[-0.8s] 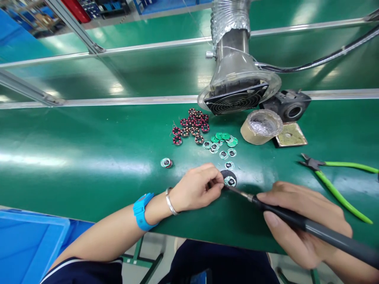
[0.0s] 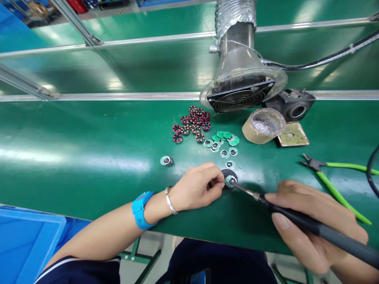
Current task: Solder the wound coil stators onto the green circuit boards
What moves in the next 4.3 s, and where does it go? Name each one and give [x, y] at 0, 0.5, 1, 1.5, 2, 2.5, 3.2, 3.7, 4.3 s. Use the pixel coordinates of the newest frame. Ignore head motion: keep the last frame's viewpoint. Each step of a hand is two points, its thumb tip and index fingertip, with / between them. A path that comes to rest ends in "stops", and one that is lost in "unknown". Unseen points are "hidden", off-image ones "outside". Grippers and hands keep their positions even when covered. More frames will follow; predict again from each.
soldering iron: [317, 228] [283, 206] [262, 198] [263, 203] [263, 209] [316, 218] [303, 214] [317, 216] [264, 198]
left hand: [219, 186]/[221, 187] [219, 186]/[221, 187] [225, 186]/[224, 186] [223, 186]/[224, 187] [220, 186]/[222, 188] [220, 187]/[221, 188] [220, 187]/[221, 188] [221, 187]/[222, 189] [230, 193]/[230, 180]
right hand: [277, 210]/[267, 201] [255, 184]/[248, 170] [237, 180]/[231, 174] [238, 182]/[230, 178] [240, 188]/[229, 182] [275, 202]/[260, 187] [270, 202]/[259, 196] [276, 199]/[269, 181] [237, 184]/[235, 176]

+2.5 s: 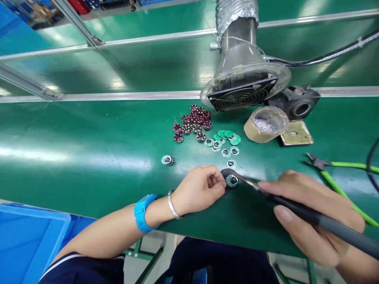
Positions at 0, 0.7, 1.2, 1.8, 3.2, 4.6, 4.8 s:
soldering iron: [320, 220] [307, 215] [321, 218] [266, 198] [266, 213] [303, 221] [304, 222]
left hand: [221, 187]/[222, 188] [221, 187]/[222, 188] [222, 186]/[223, 189] [231, 193]/[232, 180] [225, 186]/[223, 189] [221, 185]/[220, 188] [221, 186]/[220, 188]
right hand: [277, 203]/[262, 188] [272, 203]/[261, 196] [278, 199]/[271, 182] [238, 183]/[237, 176] [242, 192]/[233, 188] [272, 209]/[257, 199] [273, 210]/[258, 200]

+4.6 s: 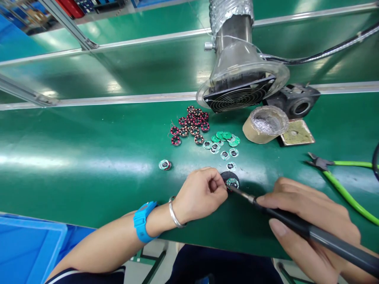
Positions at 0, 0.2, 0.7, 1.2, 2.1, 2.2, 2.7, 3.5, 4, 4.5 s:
soldering iron: [309, 231] [310, 232] [323, 238] [265, 208] [266, 203] [263, 202] [267, 205] [264, 208] [265, 206] [266, 199]
round green circuit board: [233, 184] [233, 184] [232, 184] [232, 184] [234, 187] [233, 187] [233, 186] [162, 166] stops
red wound coil stator: hidden hidden hidden hidden [229, 186] [228, 187] [232, 186] [162, 170] stops
red wound coil stator: [176, 140] [176, 140] [176, 140] [176, 140] [176, 140] [176, 140] [176, 140] [176, 140] [176, 134] [223, 177]
black round holder disc: [230, 179] [230, 179] [230, 179] [229, 180] [228, 178] [228, 178] [228, 178] [229, 187] [232, 186] [233, 186]
left hand: [221, 190]/[221, 193] [221, 190]/[220, 192] [221, 189]/[220, 192] [222, 190]/[222, 192] [225, 193]/[228, 183] [225, 192]/[228, 183] [233, 193]/[232, 194] [166, 164]/[158, 151] [188, 158]/[177, 140] [224, 181]/[223, 170]
right hand: [275, 217]/[259, 206] [276, 218]/[260, 207] [283, 219]/[265, 208] [237, 192]/[231, 184] [238, 193]/[234, 182] [237, 193]/[232, 182] [243, 193]/[237, 183] [243, 198]/[235, 186] [245, 194]/[237, 185] [251, 189]/[241, 178]

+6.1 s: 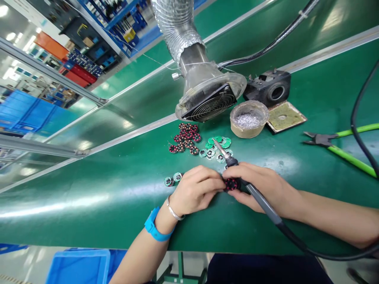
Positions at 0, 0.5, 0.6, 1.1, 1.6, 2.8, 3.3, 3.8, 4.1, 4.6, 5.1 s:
soldering iron: [252, 190] [254, 208] [258, 209] [284, 181] [277, 181] [260, 197] [261, 205] [275, 208] [301, 229] [292, 226] [303, 228]
round green circuit board: [220, 159] [220, 159] [220, 159] [222, 155] [220, 162] [228, 185] [229, 186] [233, 183] stops
left hand: [218, 185]/[225, 188] [215, 182]/[219, 187] [216, 183]/[218, 187] [223, 161]/[223, 152] [213, 164]/[226, 162] [221, 188]/[224, 188] [226, 189]/[226, 189] [222, 189]/[224, 191] stops
right hand: [234, 188]/[225, 178] [234, 192]/[224, 191] [235, 194]/[227, 194] [248, 168]/[246, 164] [243, 174]/[239, 159] [237, 187]/[224, 181] [239, 189]/[224, 187] [252, 191]/[228, 180] [272, 212]/[250, 204] [263, 208]/[246, 204] [273, 212]/[251, 202]

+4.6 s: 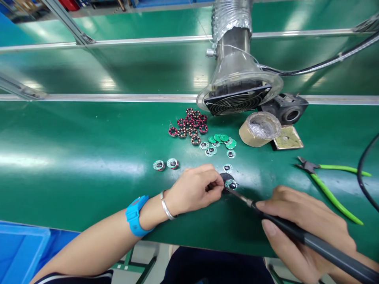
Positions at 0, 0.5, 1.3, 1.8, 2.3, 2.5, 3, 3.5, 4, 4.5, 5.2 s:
soldering iron: [305, 237] [320, 242] [258, 206] [261, 214] [289, 215] [311, 221] [307, 222] [305, 221] [317, 223] [307, 221] [325, 224]
right hand: [269, 215]/[259, 209] [279, 220]/[270, 208] [236, 186]/[227, 179] [238, 192]/[228, 187] [257, 195]/[249, 176] [275, 206]/[261, 192] [273, 209]/[262, 203] [271, 208]/[259, 202] [279, 209]/[268, 202] [273, 209]/[261, 201] [285, 209]/[276, 197]

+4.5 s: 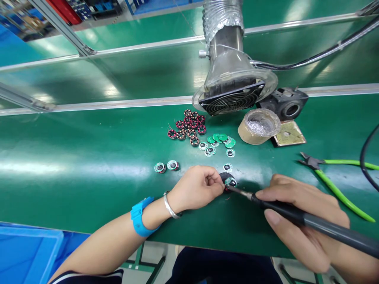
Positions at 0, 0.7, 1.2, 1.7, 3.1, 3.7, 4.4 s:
soldering iron: [304, 219] [322, 222] [302, 211] [260, 199] [259, 212] [269, 212] [300, 223]
left hand: [221, 189]/[221, 192] [221, 187]/[220, 191] [218, 195]/[222, 184] [227, 198]/[228, 176] [230, 191]/[224, 193] [219, 191]/[219, 193] [218, 192]/[220, 194]
right hand: [271, 207]/[258, 200] [283, 207]/[272, 195] [264, 182]/[261, 174] [235, 188]/[236, 171] [237, 193]/[229, 186] [245, 192]/[234, 183] [271, 213]/[255, 204]

